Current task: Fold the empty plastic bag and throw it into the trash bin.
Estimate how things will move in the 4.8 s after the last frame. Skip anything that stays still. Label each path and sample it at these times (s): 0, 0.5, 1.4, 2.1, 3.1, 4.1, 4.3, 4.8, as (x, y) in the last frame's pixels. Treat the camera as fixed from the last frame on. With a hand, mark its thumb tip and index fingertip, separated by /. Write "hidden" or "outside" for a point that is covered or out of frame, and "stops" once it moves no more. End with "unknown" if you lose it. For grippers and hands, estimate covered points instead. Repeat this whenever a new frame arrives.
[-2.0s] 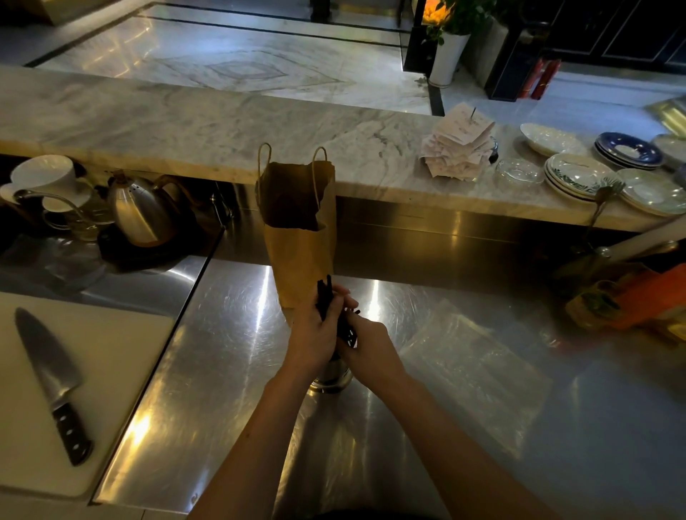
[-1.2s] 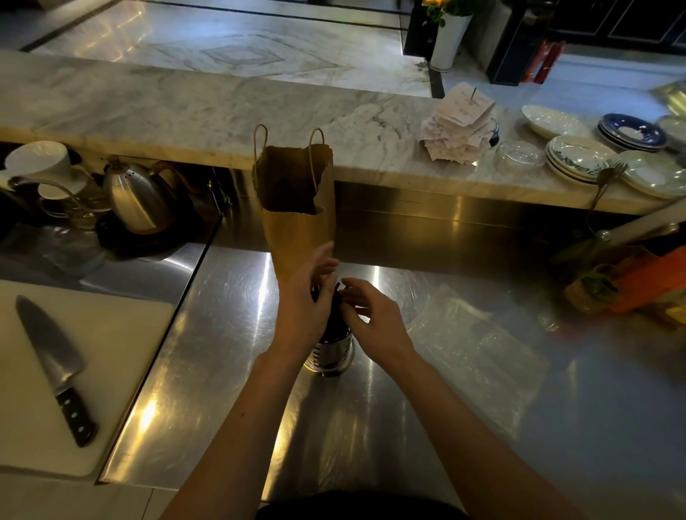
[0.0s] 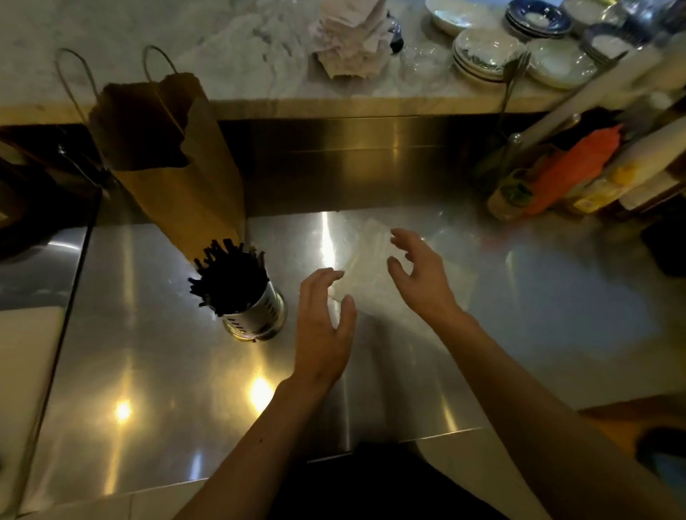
clear plastic bag: (394, 287) (403, 278) (404, 303) (442, 391) outside (502, 280) (551, 309) (560, 366)
left hand: (352, 292)/(343, 271) (389, 303)/(365, 316) (348, 317)/(346, 299) (268, 361)/(318, 378) (534, 303)/(481, 273) (354, 257)/(304, 264) (402, 289)/(338, 280) (395, 293)/(407, 262)
right hand: (388, 257)/(394, 231) (429, 260)/(432, 243) (435, 272)/(417, 261) (476, 261)/(489, 289) (615, 190)/(557, 186) (553, 172)/(452, 169) (572, 199)/(460, 194) (509, 271)/(520, 226)

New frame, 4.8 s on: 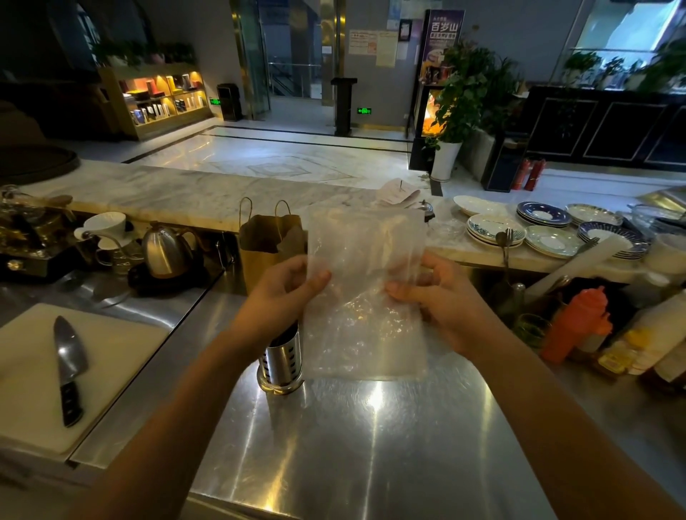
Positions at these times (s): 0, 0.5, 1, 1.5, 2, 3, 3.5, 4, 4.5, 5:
clear plastic bag: (364, 293) (380, 292) (365, 274) (358, 247) (353, 260) (369, 278) (361, 309) (372, 365) (371, 385) (358, 406)
left hand: (324, 272)/(333, 264) (325, 290)/(344, 277) (309, 228)/(326, 222) (348, 237)/(321, 210) (330, 221)/(322, 222) (337, 245)/(344, 259) (331, 283)/(338, 292) (349, 368)/(344, 361) (346, 389)/(346, 384) (340, 422)/(337, 405)
right hand: (387, 289)/(388, 266) (405, 280)/(394, 260) (410, 257)/(396, 257) (393, 198)/(387, 209) (378, 217)/(359, 225) (411, 245)/(402, 256) (399, 276)/(392, 283) (402, 329)/(399, 336) (396, 383)/(398, 361) (385, 399)/(375, 392)

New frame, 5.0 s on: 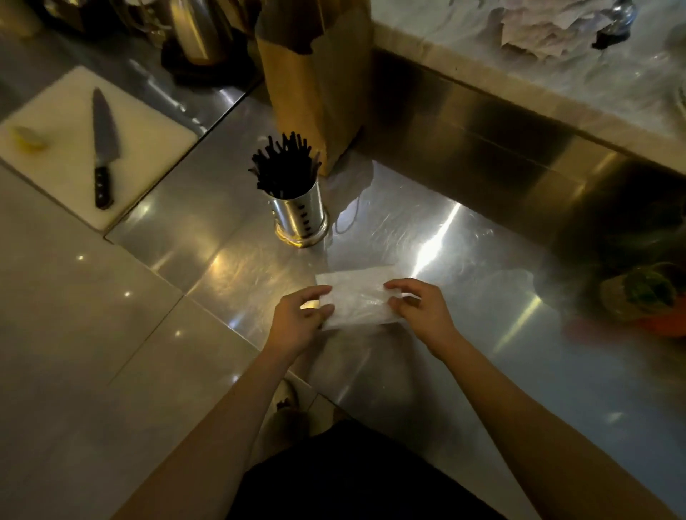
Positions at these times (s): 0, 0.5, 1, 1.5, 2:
clear plastic bag: (358, 297) (251, 371) outside outside outside
left hand: (331, 306)/(332, 288) (222, 410)/(214, 390) outside outside outside
right hand: (393, 300)/(386, 287) (282, 362)/(269, 350) outside outside outside

